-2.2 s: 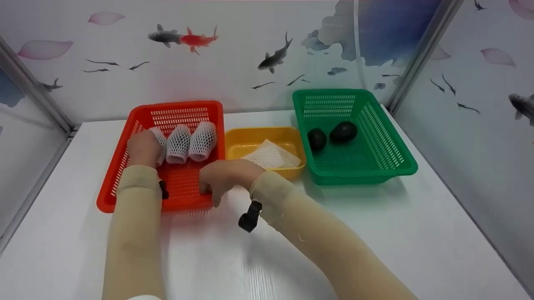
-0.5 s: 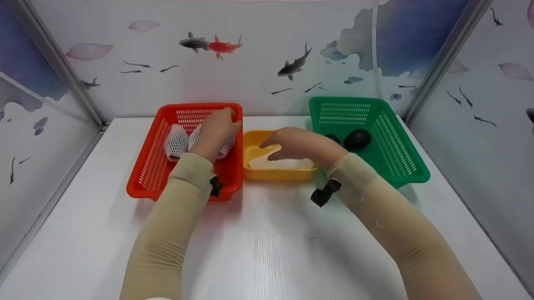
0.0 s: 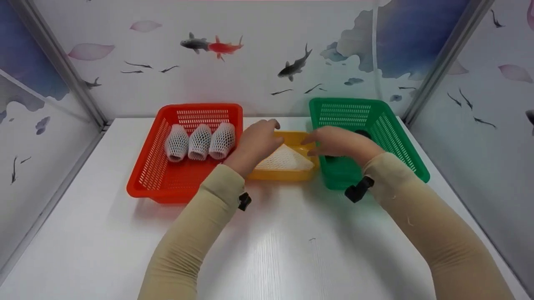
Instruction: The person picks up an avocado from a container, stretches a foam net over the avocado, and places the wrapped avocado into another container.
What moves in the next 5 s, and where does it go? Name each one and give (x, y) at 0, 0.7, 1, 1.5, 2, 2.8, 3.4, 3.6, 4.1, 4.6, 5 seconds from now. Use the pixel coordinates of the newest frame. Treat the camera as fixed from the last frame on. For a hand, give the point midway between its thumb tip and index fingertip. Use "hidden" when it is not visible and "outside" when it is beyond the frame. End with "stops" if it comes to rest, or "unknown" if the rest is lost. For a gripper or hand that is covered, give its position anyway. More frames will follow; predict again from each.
dark avocado: (361, 134) (361, 134) (361, 134) (354, 141) (354, 139) (350, 144) (349, 148) (352, 144) (354, 141) (355, 144) (344, 149)
left hand: (285, 136) (336, 178) (338, 182) (339, 182) (340, 182) (338, 182) (337, 183) (339, 183) (338, 183) (340, 177) (326, 160)
right hand: (307, 153) (340, 150) (347, 148) (356, 141) (361, 135) (355, 152) (359, 155) (361, 153) (356, 147) (354, 149) (343, 152)

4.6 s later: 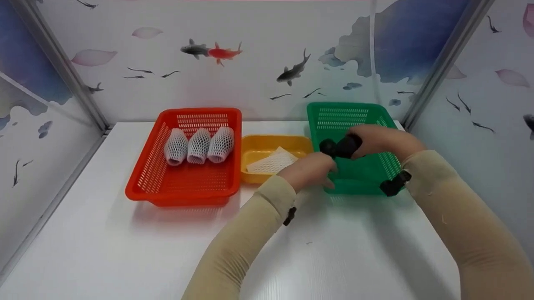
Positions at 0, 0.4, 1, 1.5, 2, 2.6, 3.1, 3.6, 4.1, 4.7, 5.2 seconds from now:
dark avocado: (349, 146) (338, 150) (311, 164) (298, 178) (290, 196) (288, 208) (287, 204) (286, 205) (285, 206) (283, 211) (283, 211)
left hand: (337, 181) (324, 164) (309, 169) (297, 180) (291, 193) (285, 207) (284, 203) (286, 204) (285, 199) (282, 186) (276, 175)
right hand: (351, 153) (340, 155) (316, 167) (306, 181) (298, 198) (294, 209) (293, 205) (291, 206) (291, 201) (287, 199) (289, 177)

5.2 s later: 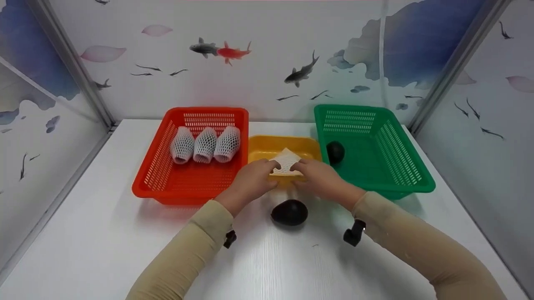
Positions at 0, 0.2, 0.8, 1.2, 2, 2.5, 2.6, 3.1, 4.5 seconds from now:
white foam net sleeve: (283, 163) (283, 163) (283, 163) (279, 161) (280, 163) (281, 162) (282, 162) (289, 165) (279, 186)
left hand: (283, 176) (283, 177) (281, 179) (280, 180) (281, 179) (283, 166) (283, 167) (286, 169) (267, 188)
right hand: (296, 178) (294, 173) (293, 170) (292, 169) (293, 161) (298, 156) (300, 155) (309, 159) (302, 205)

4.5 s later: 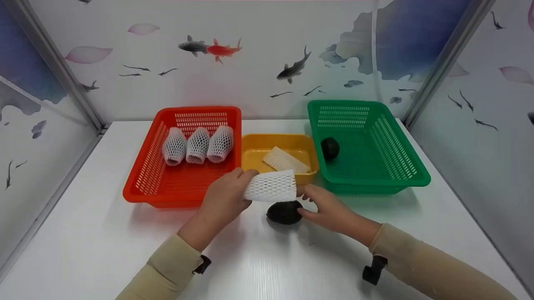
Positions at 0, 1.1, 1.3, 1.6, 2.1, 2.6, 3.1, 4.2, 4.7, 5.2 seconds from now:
dark avocado: (285, 212) (302, 209) (309, 209) (315, 201) (311, 200) (303, 201) (296, 202) (286, 199) stops
white foam net sleeve: (270, 187) (257, 193) (259, 195) (262, 198) (269, 200) (275, 203) (280, 203) (281, 199) (284, 200) (287, 200)
left hand: (262, 187) (248, 193) (249, 196) (251, 199) (257, 200) (263, 204) (270, 205) (273, 201) (277, 200) (280, 201)
right hand: (298, 203) (311, 209) (318, 208) (325, 202) (320, 200) (313, 201) (306, 201) (303, 200) (297, 201) (294, 202)

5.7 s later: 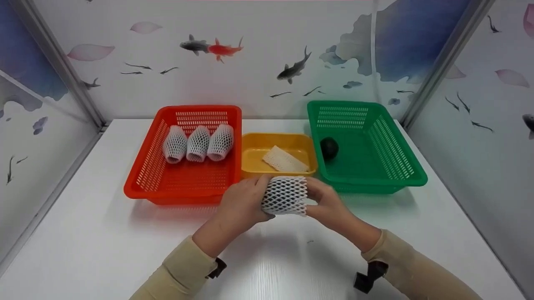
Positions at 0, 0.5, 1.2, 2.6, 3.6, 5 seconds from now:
dark avocado: (282, 195) (285, 184) (286, 172) (282, 175) (272, 167) (220, 154)
white foam net sleeve: (284, 195) (283, 184) (284, 170) (282, 172) (272, 166) (222, 153)
left hand: (279, 198) (276, 181) (277, 165) (284, 177) (267, 166) (223, 158)
right hand: (292, 195) (299, 185) (301, 184) (302, 181) (293, 171) (238, 192)

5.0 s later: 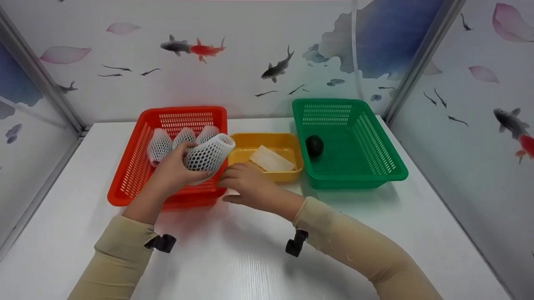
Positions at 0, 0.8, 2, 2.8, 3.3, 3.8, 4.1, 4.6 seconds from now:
dark avocado: (205, 157) (194, 150) hidden hidden (197, 170) stops
white foam net sleeve: (208, 156) (197, 149) hidden hidden (198, 169) stops
left hand: (209, 161) (199, 153) unknown
right hand: (225, 194) (219, 198) (220, 198) (220, 199) (221, 199) (229, 187) (252, 173) (290, 152)

